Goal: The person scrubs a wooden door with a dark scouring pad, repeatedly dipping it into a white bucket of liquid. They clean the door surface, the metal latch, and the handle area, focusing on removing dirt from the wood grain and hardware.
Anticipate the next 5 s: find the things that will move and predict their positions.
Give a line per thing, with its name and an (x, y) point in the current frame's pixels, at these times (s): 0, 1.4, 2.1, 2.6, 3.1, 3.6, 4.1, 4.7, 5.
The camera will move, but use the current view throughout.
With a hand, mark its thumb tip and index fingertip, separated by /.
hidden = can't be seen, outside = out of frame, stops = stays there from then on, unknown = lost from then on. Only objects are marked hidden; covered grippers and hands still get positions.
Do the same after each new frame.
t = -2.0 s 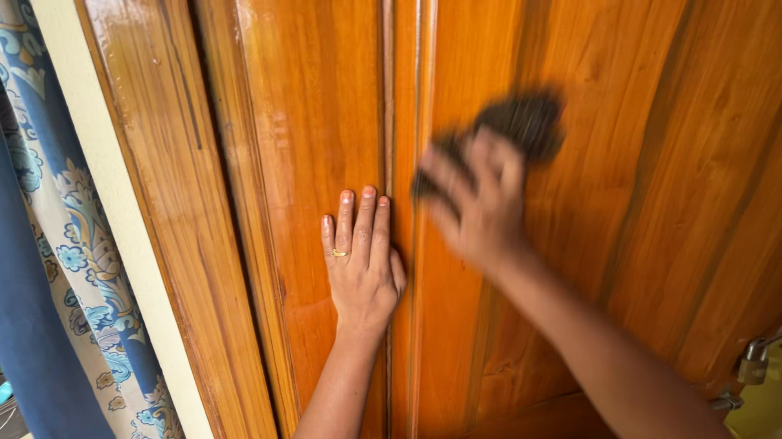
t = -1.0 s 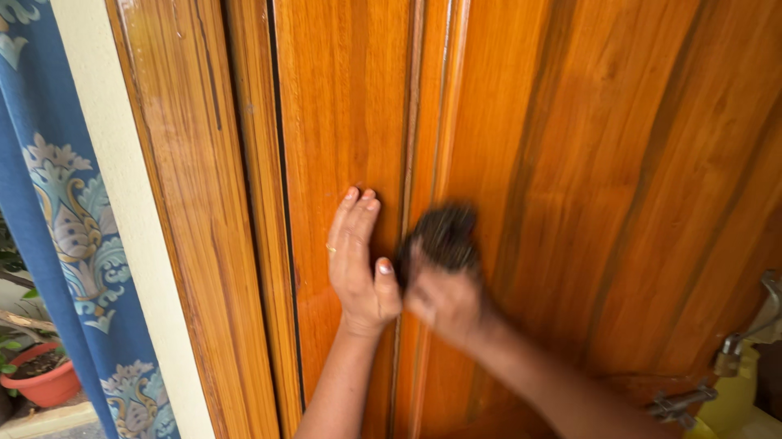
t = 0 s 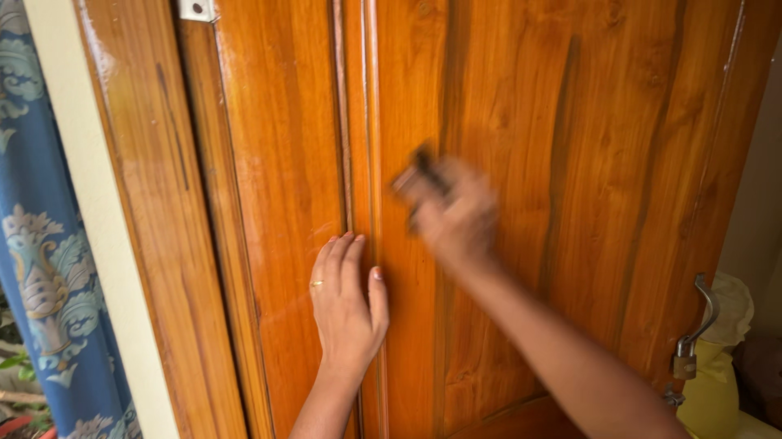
dark scouring cloth: (424, 174) outside (593, 102) (625, 136) (556, 191) (674, 217) (632, 362) (561, 401) (462, 434)
left hand: (374, 269)/(357, 236) (421, 87)/(399, 40) (431, 215)/(422, 185) (512, 222)/(501, 188) (513, 233)/(497, 202) (506, 252)/(485, 217) unknown
right hand: (425, 192)/(431, 179) outside (575, 122)/(575, 95) (624, 150)/(618, 138) (565, 202)/(556, 193) (660, 241)/(664, 217) (622, 369)/(633, 358) (551, 401)/(559, 384) outside/(456, 423)

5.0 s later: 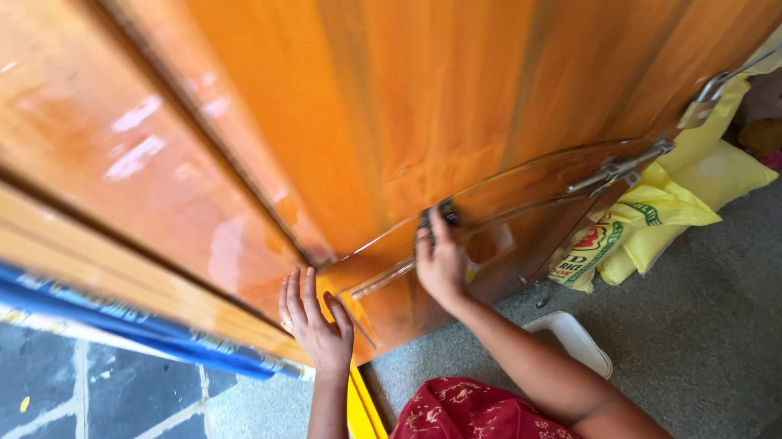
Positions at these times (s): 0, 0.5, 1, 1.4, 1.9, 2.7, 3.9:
dark scouring cloth: (439, 218) (396, 231) (553, 173) (599, 212) (594, 213) (541, 224) (514, 222)
left hand: (328, 295)/(312, 269) (319, 315)/(306, 292) (410, 269)/(403, 244) (430, 257)/(426, 237) (464, 264)/(457, 251) (458, 260)/(457, 252) (447, 283)/(445, 268)
right hand: (423, 232)/(433, 208) (397, 248)/(390, 231) (547, 179)/(552, 162) (598, 206)/(607, 196) (588, 220)/(595, 206) (536, 223)/(539, 214) (509, 220)/(515, 209)

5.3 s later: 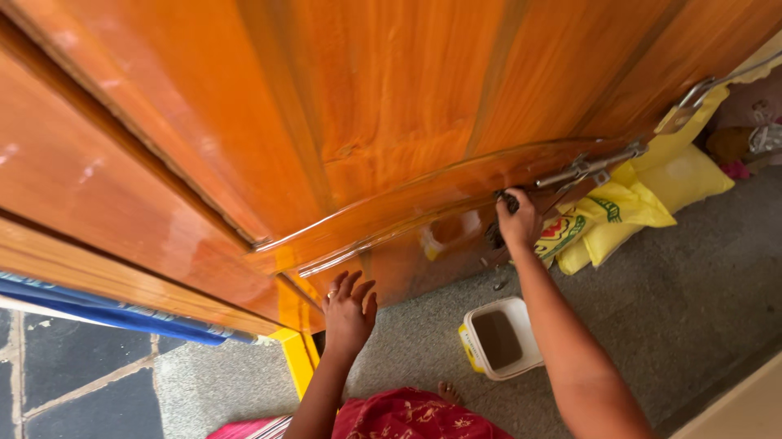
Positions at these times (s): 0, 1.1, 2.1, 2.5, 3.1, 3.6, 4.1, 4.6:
dark scouring cloth: (503, 210) (429, 239) (464, 283) (462, 223) (393, 231) (431, 224) (474, 223) (354, 273)
left hand: (371, 298)/(370, 284) (345, 306)/(341, 293) (447, 259)/(446, 256) (388, 273)/(378, 253) (346, 277)/(346, 254) (352, 278)/(349, 256) (352, 278)/(352, 257) (332, 289)/(336, 272)
right hand: (499, 198)/(508, 190) (421, 227)/(424, 215) (460, 263)/(458, 251) (453, 213)/(450, 205) (392, 245)/(389, 231) (421, 236)/(423, 221) (478, 210)/(486, 201) (354, 268)/(353, 251)

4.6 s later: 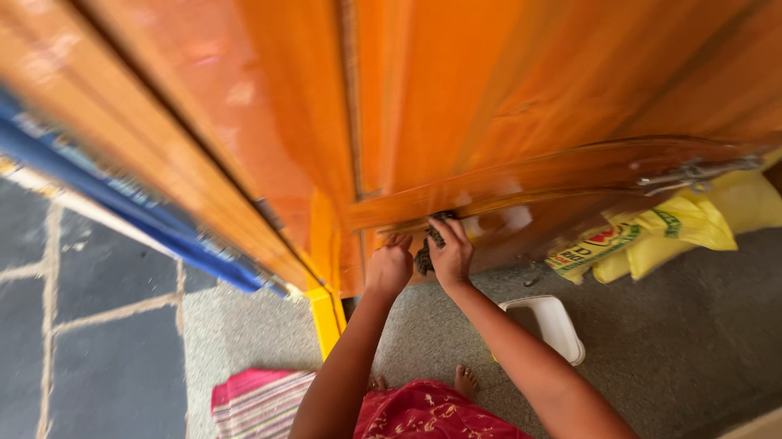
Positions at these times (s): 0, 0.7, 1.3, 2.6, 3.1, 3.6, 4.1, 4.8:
dark scouring cloth: (431, 241) (363, 249) (329, 181) (387, 220) (516, 212) (624, 147) (670, 198) (626, 216)
left hand: (402, 253)/(408, 237) (336, 299)/(333, 287) (320, 298)/(318, 287) (377, 261)/(370, 240) (413, 219)/(410, 191) (426, 215)/(411, 186) (531, 231)/(518, 202) (583, 208)/(583, 190)
right hand: (430, 236)/(435, 219) (368, 263)/(350, 255) (334, 207)/(318, 193) (417, 227)/(390, 206) (477, 207)/(461, 191) (621, 175)/(631, 140) (688, 196)/(702, 176) (640, 205)/(650, 192)

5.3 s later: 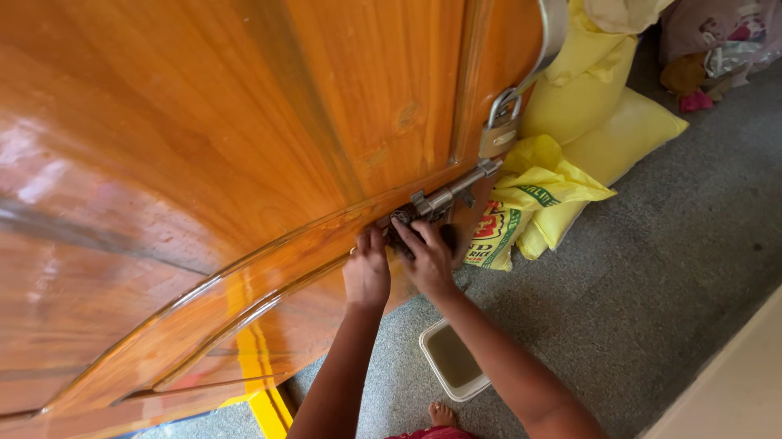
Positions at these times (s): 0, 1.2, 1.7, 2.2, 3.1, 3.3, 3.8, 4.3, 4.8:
dark scouring cloth: (407, 227) (477, 229) (406, 232) (424, 244) (465, 284) (472, 238) (494, 262) (446, 258) (441, 246)
metal sliding door latch: (446, 196) (442, 202) (449, 202) (446, 210) (442, 213) (451, 206) (475, 188) (465, 199) (466, 193)
left hand: (377, 249)/(373, 227) (386, 244)/(382, 241) (392, 241)/(390, 242) (394, 252)/(394, 251) (389, 248)/(378, 235) (436, 213)/(428, 195) (442, 180)/(468, 147) (453, 188)/(454, 151) (453, 184)/(454, 148)
right hand: (405, 234)/(402, 211) (477, 200)/(473, 175) (407, 249)/(402, 234) (396, 247)/(447, 224) (466, 251)/(467, 231) (484, 221)/(478, 187) (476, 240)/(469, 231) (444, 235)/(423, 228) (448, 237)/(424, 223)

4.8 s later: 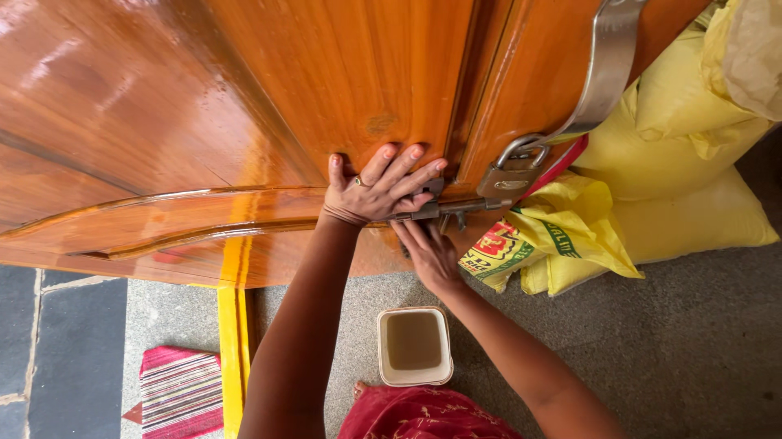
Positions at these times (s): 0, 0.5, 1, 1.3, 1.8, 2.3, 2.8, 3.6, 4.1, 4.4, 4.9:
dark scouring cloth: (411, 246) (440, 266) (361, 264) (406, 259) (434, 242) (463, 229) (458, 234) (507, 218) (477, 223) (488, 223) (483, 237)
right hand: (423, 241)/(404, 217) (423, 250)/(415, 220) (376, 251)/(357, 223) (415, 242)/(411, 221) (442, 251)/(440, 229) (473, 229)/(487, 212) (500, 210)/(502, 208) (514, 199)/(523, 197) (488, 195)/(502, 189) (505, 197)/(514, 199) (484, 200)/(495, 187)

